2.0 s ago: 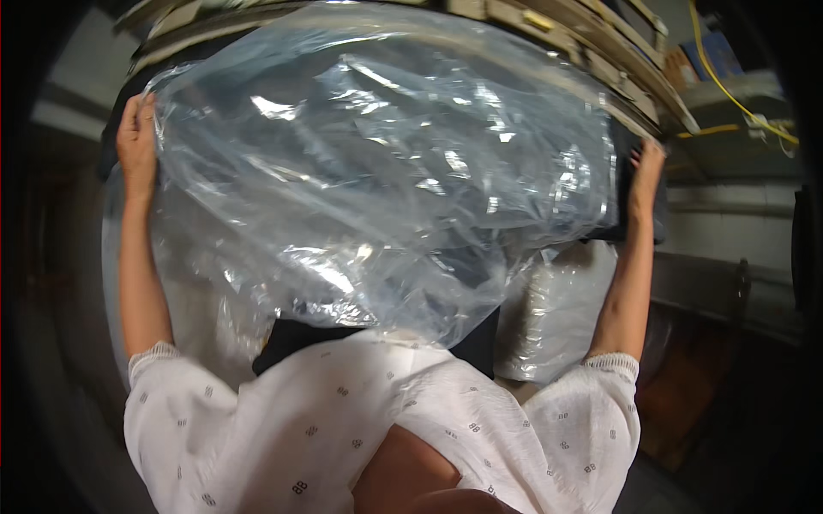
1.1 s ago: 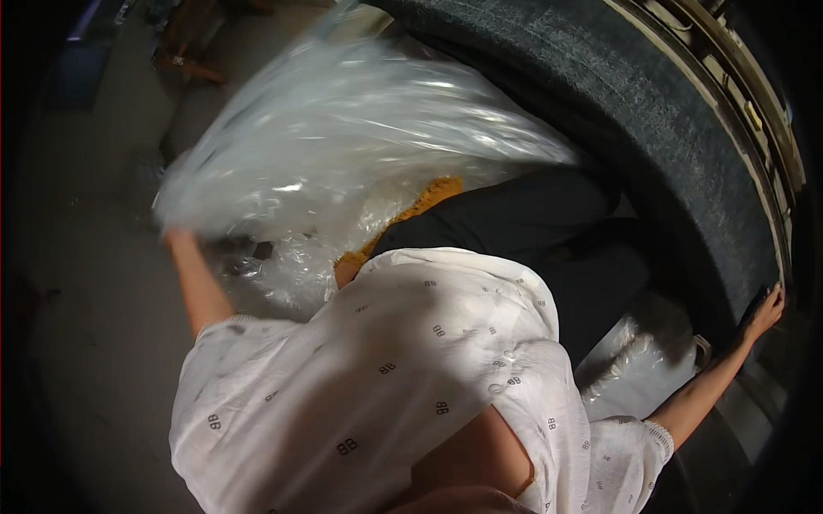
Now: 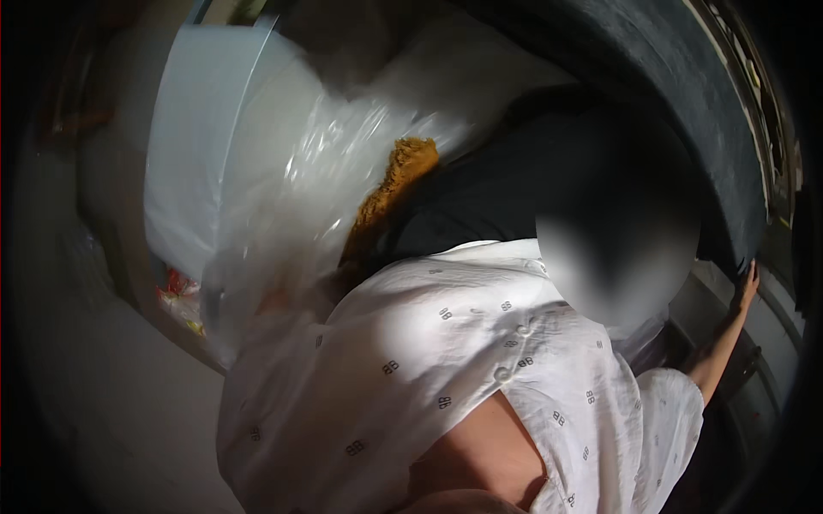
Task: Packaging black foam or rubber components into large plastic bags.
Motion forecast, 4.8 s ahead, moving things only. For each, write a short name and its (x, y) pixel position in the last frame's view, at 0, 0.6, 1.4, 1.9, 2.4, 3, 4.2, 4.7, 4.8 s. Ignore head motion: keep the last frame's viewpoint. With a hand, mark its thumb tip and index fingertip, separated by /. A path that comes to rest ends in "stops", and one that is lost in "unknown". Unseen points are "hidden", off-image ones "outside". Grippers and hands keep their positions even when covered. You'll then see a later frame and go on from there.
large clear plastic bag: (328, 180) (332, 140) stops
clear plastic sheet: (648, 296) (648, 296) (642, 300) (686, 355) (707, 253) (667, 157) (601, 102) (564, 75) (564, 66)
clear plastic sheet: (206, 141) (206, 141) (206, 141) (206, 141) (206, 141) (206, 141) (206, 141) (218, 152) (215, 156)
left hand: (344, 299)/(334, 276) (282, 137)/(270, 139) (702, 63)/(694, 54) (681, 327)/(714, 303) (772, 135)/(756, 119) unknown
right hand: (746, 256)/(746, 250) (678, 277)/(673, 275) (624, 303)/(628, 299) (681, 307)/(689, 300) unknown

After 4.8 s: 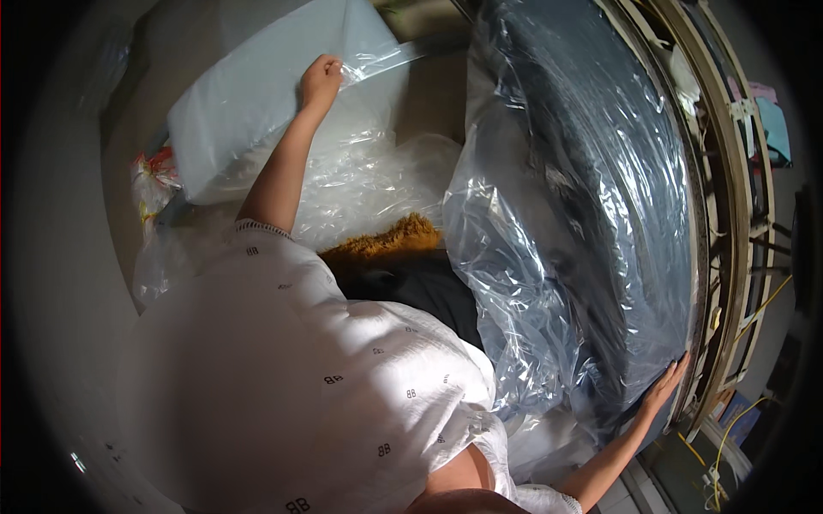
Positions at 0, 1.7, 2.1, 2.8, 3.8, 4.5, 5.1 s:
clear plastic sheet: (566, 244) (610, 244) stops
clear plastic sheet: (270, 103) (563, 398) (508, 459) (584, 451) (600, 298) (600, 268) (596, 259)
left hand: (343, 65)/(338, 66) (692, 283)/(727, 250) (647, 396)/(641, 383) (543, 66)/(555, 73) (578, 29)/(562, 29) (592, 5)/(586, 3) outside
right hand: (675, 365)/(687, 353) outside outside (616, 499)/(619, 491) (634, 417)/(626, 431) (635, 419)/(626, 431) (607, 453)/(613, 448)

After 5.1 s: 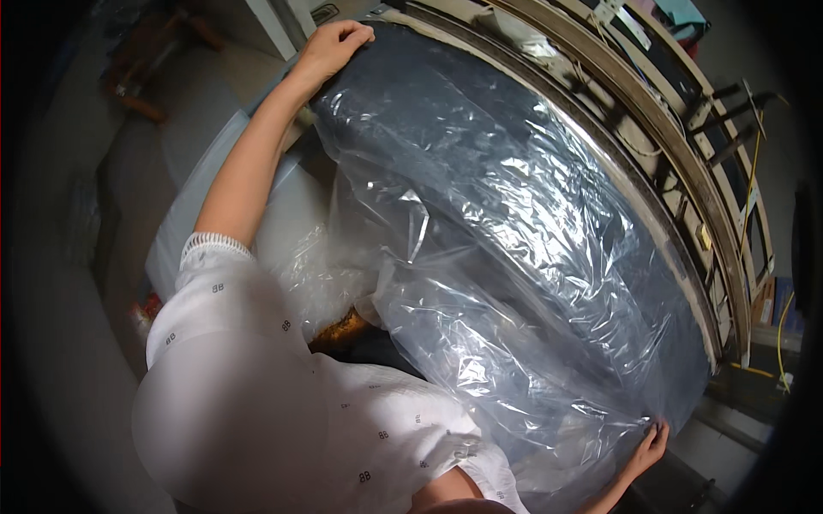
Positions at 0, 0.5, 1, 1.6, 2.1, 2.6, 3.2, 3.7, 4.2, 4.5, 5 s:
clear plastic sheet: (521, 238) (515, 249) (498, 243) (501, 239) (495, 239) (492, 246) (542, 304) (530, 303) (524, 301) (539, 289) (544, 285)
clear plastic sheet: (495, 270) (489, 281) (479, 263) (476, 267) (476, 264) (472, 272) (549, 324) (541, 324) (536, 330) (546, 313) (554, 304)
left hand: (370, 38)/(365, 43) (412, 88)/(399, 77) (381, 59)/(373, 63) (365, 47)/(357, 49) (369, 33)/(360, 31) (368, 16)/(368, 16) (342, 10)/(341, 6) (218, 38)/(228, 38) (193, 64)/(201, 62) (355, 5)/(353, 9) outside
right hand: (656, 429)/(661, 421) (662, 422)/(667, 415) (660, 426)/(664, 419) (640, 445)/(645, 445) (647, 438)/(648, 437) (652, 434)/(653, 430) (692, 388)/(693, 385) (685, 342)/(686, 344) (705, 335)/(705, 332) (721, 358)/(720, 358) (718, 339)/(716, 343)

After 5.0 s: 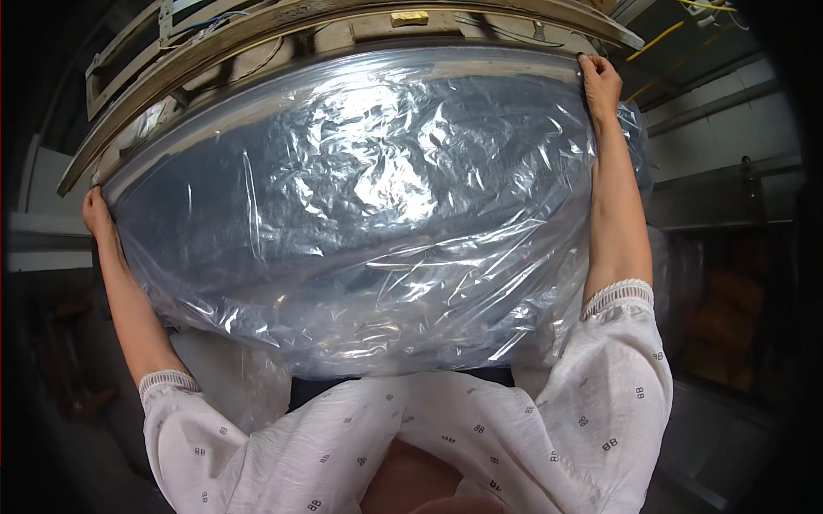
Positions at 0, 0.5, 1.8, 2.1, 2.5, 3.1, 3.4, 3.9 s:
clear plastic sheet: (366, 212) (370, 208) (315, 310) (259, 358) (231, 394) (315, 313) (303, 287) (298, 256)
clear plastic sheet: (366, 225) (369, 221) (328, 317) (264, 362) (231, 394) (317, 322) (306, 296) (301, 265)
left hand: (94, 187)/(95, 188) (83, 211)/(88, 210) (359, 296)/(349, 284) (207, 390)/(202, 388) (100, 400)/(100, 401) (128, 284)/(127, 286) (127, 287)/(125, 289) (131, 257)/(129, 260)
right hand: (579, 56)/(584, 61) (596, 55)/(600, 62) (525, 230)/(537, 237) (420, 369)/(424, 368) (532, 353)/(528, 353) (700, 237)/(695, 239) (651, 152)/(655, 150) (636, 125)/(640, 124)

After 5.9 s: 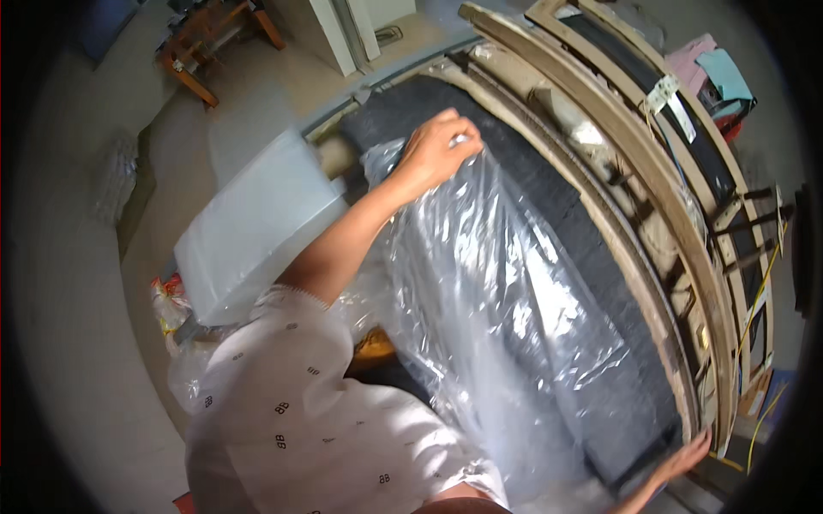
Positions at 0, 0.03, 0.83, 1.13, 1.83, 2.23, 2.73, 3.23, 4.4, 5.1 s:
clear plastic sheet: (495, 308) (497, 312) (464, 307) (484, 323) (545, 446) (555, 408) (550, 400) (541, 395) (549, 411) (550, 409)
clear plastic sheet: (489, 315) (490, 318) (463, 314) (477, 328) (535, 449) (545, 410) (540, 402) (530, 396) (540, 413) (541, 411)
left hand: (470, 147)/(464, 143) (477, 143)/(471, 138) (480, 132)/(473, 125) (475, 128)/(468, 119) (439, 78)/(433, 70) (391, 66)/(384, 59) stops
right hand: (696, 436)/(703, 431) (696, 423)/(702, 414) (532, 239)/(521, 235) (538, 442)/(532, 430) outside (619, 497)/(636, 491) (646, 483)/(655, 489) (629, 480)/(631, 481) (657, 500)/(662, 495) (653, 500)/(648, 493)

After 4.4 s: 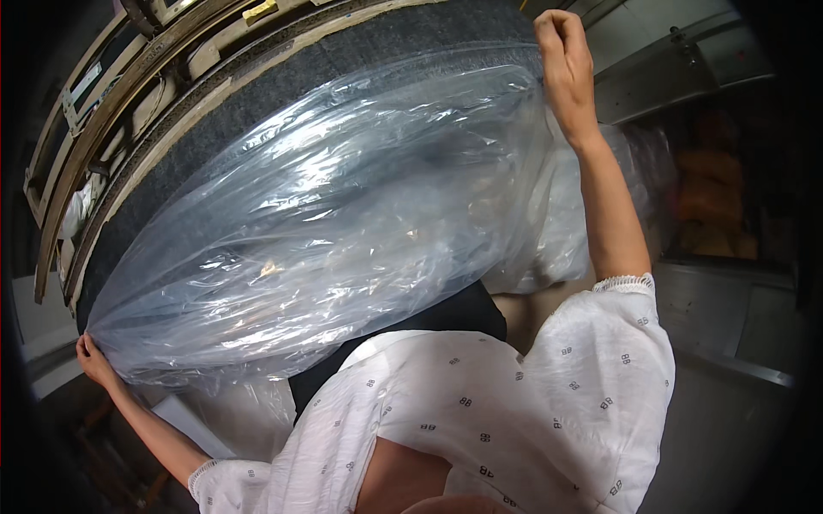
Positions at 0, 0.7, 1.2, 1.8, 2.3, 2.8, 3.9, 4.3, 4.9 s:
clear plastic sheet: (334, 218) (334, 216) (317, 224) (291, 227) (289, 199) (288, 192) (312, 222) (282, 299) (230, 316)
clear plastic sheet: (334, 231) (334, 229) (317, 237) (294, 240) (293, 211) (291, 204) (318, 234) (289, 301) (230, 316)
left hand: (83, 333)/(82, 333) (83, 332)/(82, 332) (75, 350)/(73, 347) (80, 400)/(78, 393) (70, 281)/(71, 279) (67, 285)/(67, 290) (159, 161)/(140, 137) (261, 200)/(259, 198) (138, 312)/(134, 305)
right hand: (535, 33)/(532, 25) (533, 41)/(517, 51) (462, 51)/(463, 44) outside outside outside (445, 45)/(440, 44) (438, 145)/(451, 146) (433, 225)/(434, 231)

